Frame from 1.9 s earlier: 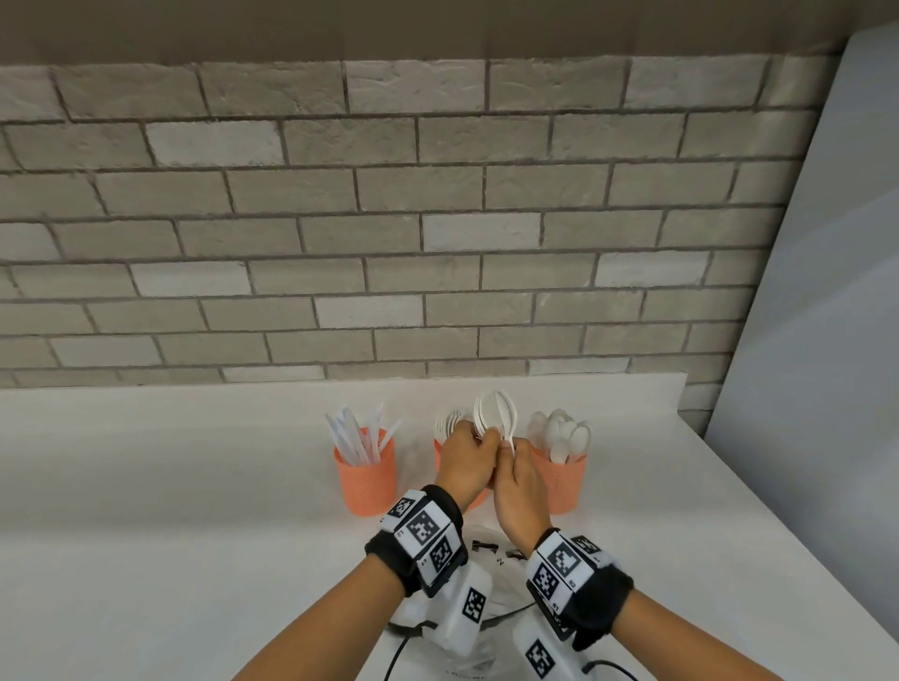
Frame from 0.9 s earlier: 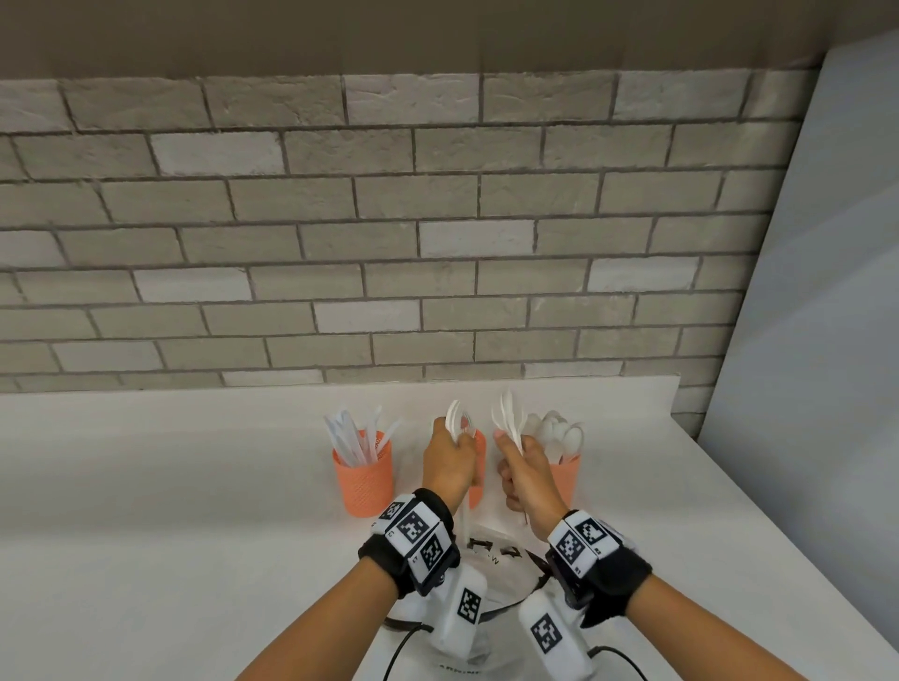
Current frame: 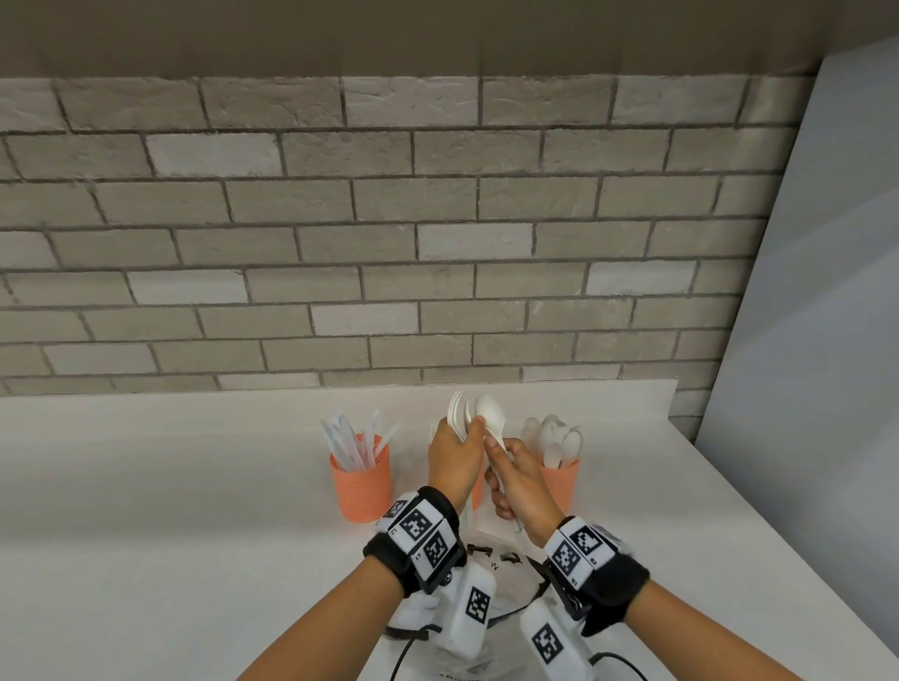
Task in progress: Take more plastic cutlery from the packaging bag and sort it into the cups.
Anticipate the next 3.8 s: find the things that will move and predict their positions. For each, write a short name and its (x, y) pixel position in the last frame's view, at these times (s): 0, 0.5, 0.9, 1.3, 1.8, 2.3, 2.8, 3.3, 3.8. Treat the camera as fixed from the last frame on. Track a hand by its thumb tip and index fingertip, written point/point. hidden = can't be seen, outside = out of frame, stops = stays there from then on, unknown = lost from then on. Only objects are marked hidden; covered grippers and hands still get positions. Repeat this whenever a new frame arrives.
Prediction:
bunch of white plastic forks: (458, 424) (437, 412) (462, 424) (471, 427) (447, 427) (409, 385) (446, 383) (461, 417) hidden
bunch of white plastic spoons: (496, 433) (507, 441) (508, 447) (507, 445) (537, 411) (587, 379) (557, 400) (552, 430) hidden
left hand: (477, 416)/(478, 427) (452, 398)/(454, 409) (502, 416)/(497, 443) (505, 420)/(503, 437) (454, 417)/(464, 423) (431, 351)/(428, 376) (461, 360)/(460, 389) (474, 400)/(464, 391) (478, 401)/(462, 416)
right hand: (488, 435)/(487, 454) (510, 432)/(489, 452) (509, 426)/(485, 452) (509, 425)/(485, 449) (535, 412)/(522, 428) (572, 367)/(551, 393) (543, 390)/(538, 422) (537, 430)/(540, 428) (539, 415)/(536, 400)

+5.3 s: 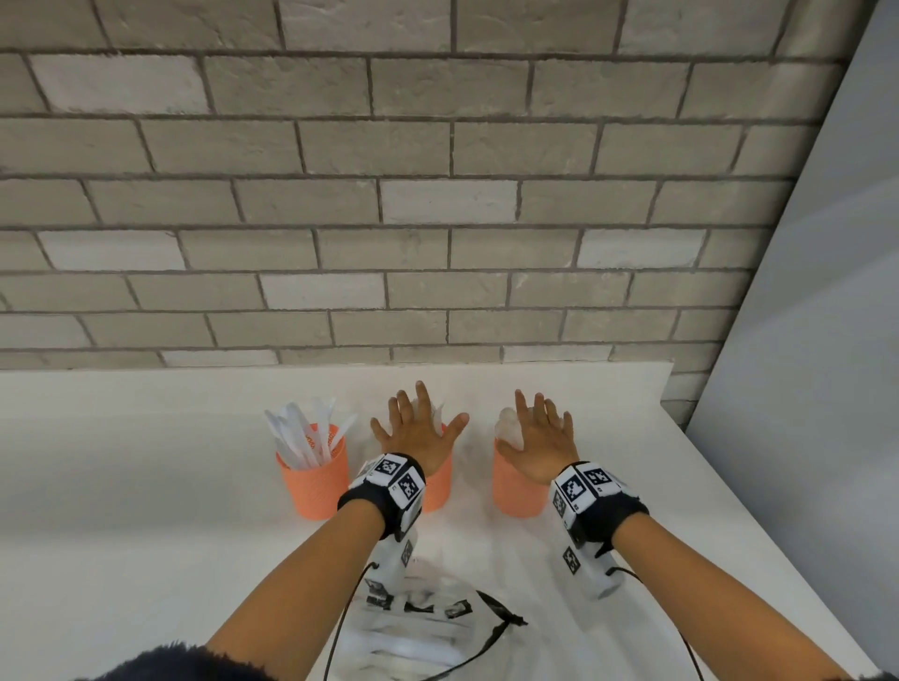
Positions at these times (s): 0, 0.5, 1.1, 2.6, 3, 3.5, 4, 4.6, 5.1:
clear plastic packaging bag: (424, 632) (424, 632) (402, 655) (402, 644) (398, 635) (400, 632) (409, 644) (393, 645) (333, 589)
bunch of white plastic cutlery, mostly forks: hidden hidden (379, 641) (384, 618) (387, 608) (383, 609) (387, 606) (443, 498) (451, 438)
bunch of white plastic knives: hidden hidden hidden hidden hidden hidden hidden (460, 492) (478, 419)
left hand: (464, 415)/(418, 383) (418, 438)/(417, 426) (335, 645)/(362, 589) (318, 632)/(356, 567) (318, 619)/(351, 557) (314, 597)/(345, 551) (319, 596)/(358, 565) (329, 559)/(340, 544) (415, 508)/(457, 524)
right hand: (497, 439)/(520, 390) (409, 515)/(415, 519) (395, 677)/(407, 569) (395, 646)/(412, 574) (389, 641)/(403, 588) (382, 644)/(380, 605) (377, 640)/(377, 609) (415, 472)/(421, 504) (418, 415)/(427, 439)

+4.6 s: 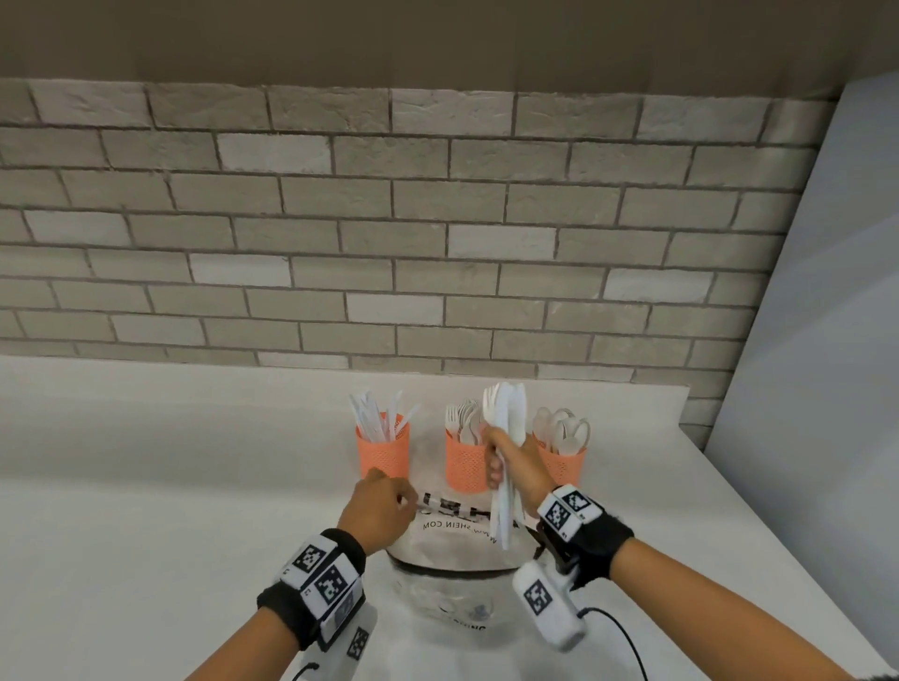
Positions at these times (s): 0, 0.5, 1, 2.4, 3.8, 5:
bunch of white plastic cutlery, mostly forks: (501, 447) (511, 399) (512, 409) (508, 431) (512, 429) (489, 436)
bunch of white plastic knives: (514, 442) (530, 386) (531, 390) (439, 375) (430, 344) (430, 389)
left hand: (411, 493)/(416, 487) (479, 455)/(511, 464) (493, 449)/(527, 457) (457, 381)/(452, 382) (454, 347)/(457, 361) (435, 361)/(452, 384)
right hand: (480, 428)/(486, 448) (487, 382)/(495, 397) (483, 413)/(489, 406) (496, 432)/(499, 450) (500, 430)/(490, 435) (486, 420)/(465, 440)

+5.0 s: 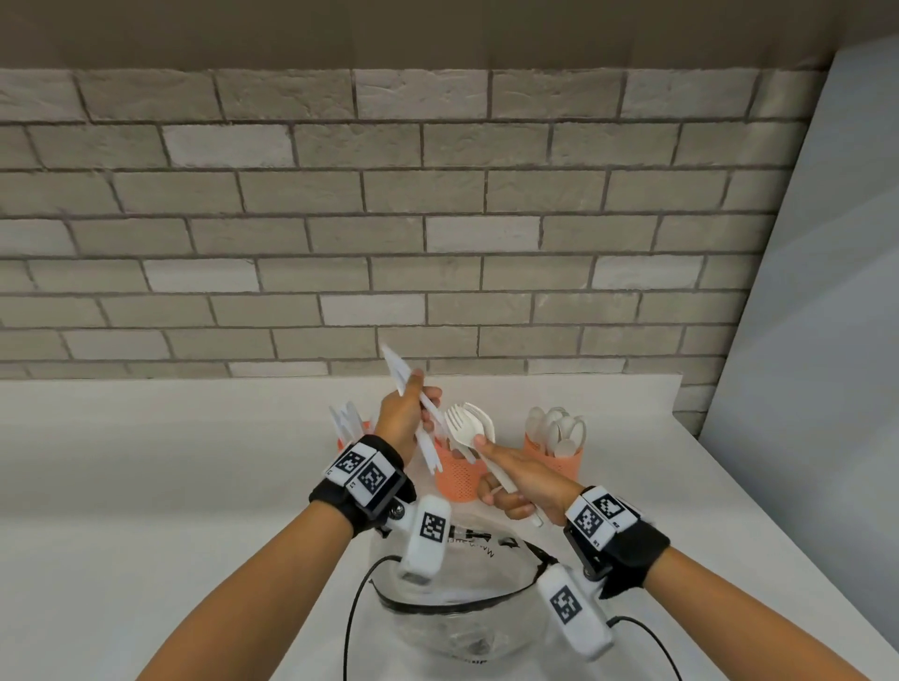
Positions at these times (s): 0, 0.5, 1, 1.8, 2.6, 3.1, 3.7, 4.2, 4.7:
bunch of white plastic cutlery, mostly forks: (480, 449) (521, 435) (526, 388) (514, 384) hidden hidden hidden hidden hidden
bunch of white plastic knives: (413, 400) (347, 391) (361, 371) hidden hidden hidden hidden hidden hidden
left hand: (417, 369)/(437, 393) (367, 373)/(370, 396) (379, 350)/(375, 381) (405, 403)/(387, 400) unknown
right hand: (476, 433)/(454, 454) (504, 415)/(496, 428) (503, 387)/(519, 407) (497, 383)/(505, 413) unknown

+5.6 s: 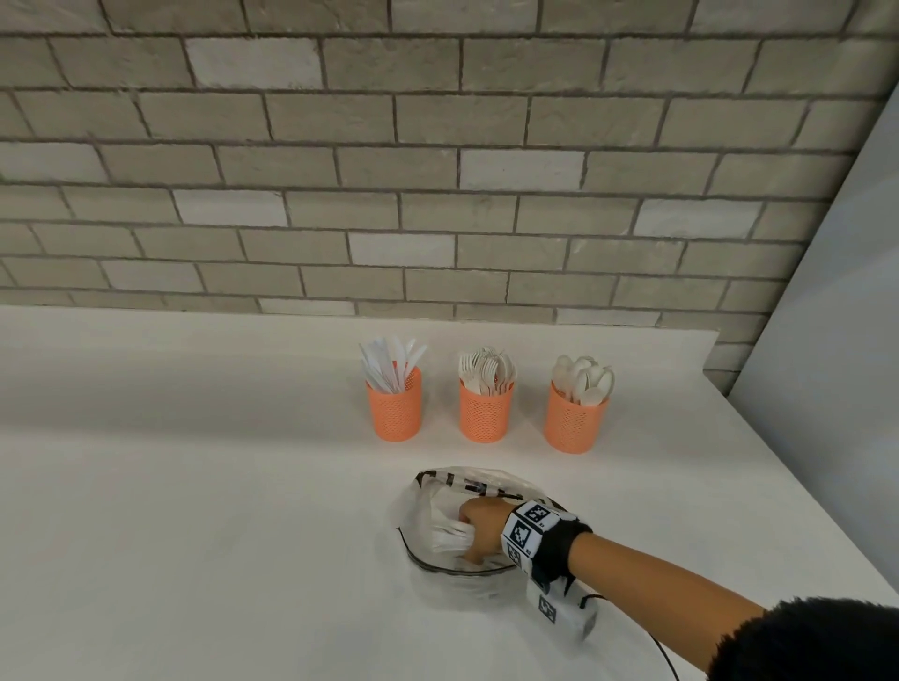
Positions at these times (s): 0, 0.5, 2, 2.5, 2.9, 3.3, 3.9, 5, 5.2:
clear plastic packaging bag: (464, 541) (464, 541) (470, 503) (484, 498) stops
bunch of white plastic cutlery, mostly spoons: hidden hidden (548, 351) (522, 360) (519, 371) (521, 374) (526, 390) (531, 386) (529, 382)
white plastic knife: hidden hidden (565, 364) (540, 361) (539, 369) (518, 366) (464, 306) hidden hidden
white plastic fork: hidden hidden (534, 325) (512, 330) hidden hidden hidden (511, 377) (509, 372)

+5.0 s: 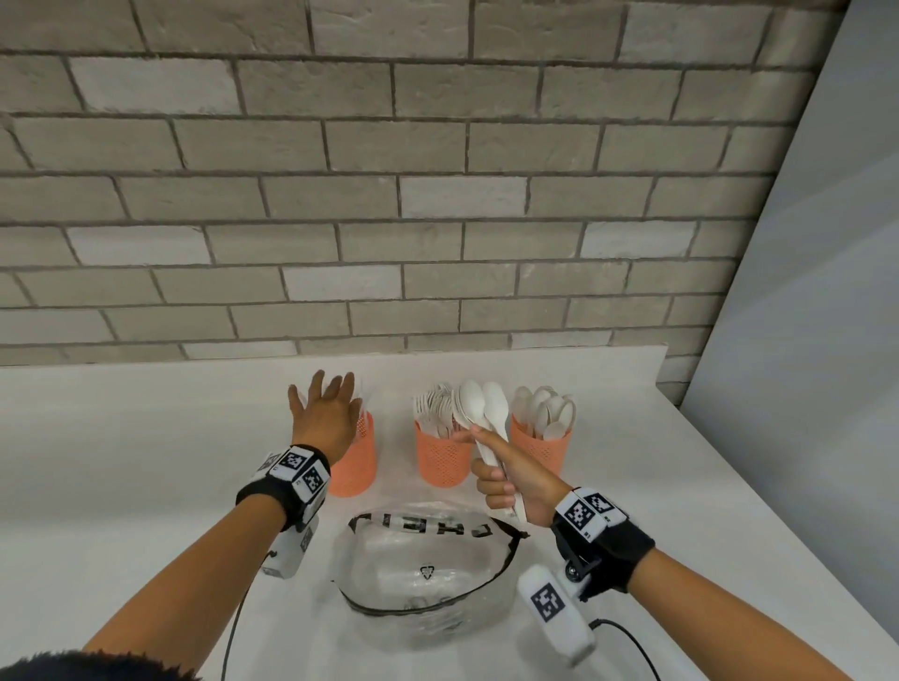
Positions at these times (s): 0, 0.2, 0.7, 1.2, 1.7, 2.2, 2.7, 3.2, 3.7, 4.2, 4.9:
bunch of white plastic cutlery, mostly spoons: (492, 433) (489, 428) (492, 432) (501, 433) (506, 438) (509, 449) (535, 438) (595, 356) (581, 337) (561, 371) (558, 397)
white plastic fork: (469, 424) (466, 418) (468, 420) (467, 434) (451, 438) (449, 426) (459, 429) (407, 361) (423, 362) (432, 368) hidden
left hand: (353, 396)/(347, 373) (371, 363)/(366, 342) (480, 400)/(491, 412) (446, 405)/(470, 405) (486, 391)/(475, 420) (478, 412)/(480, 401) (477, 397)/(493, 409) (405, 333)/(417, 340) (422, 343)/(431, 347) (431, 359)/(443, 359) (449, 390)/(441, 369)
right hand: (471, 424)/(452, 437) (471, 426)/(446, 425) (472, 421)/(454, 441) (483, 434)/(475, 426) (505, 444)/(510, 425) (485, 443)/(487, 460) (492, 438)/(513, 449) (566, 341)/(571, 370) (555, 331)/(563, 348) (537, 362)/(541, 381) (536, 397)/(555, 370)

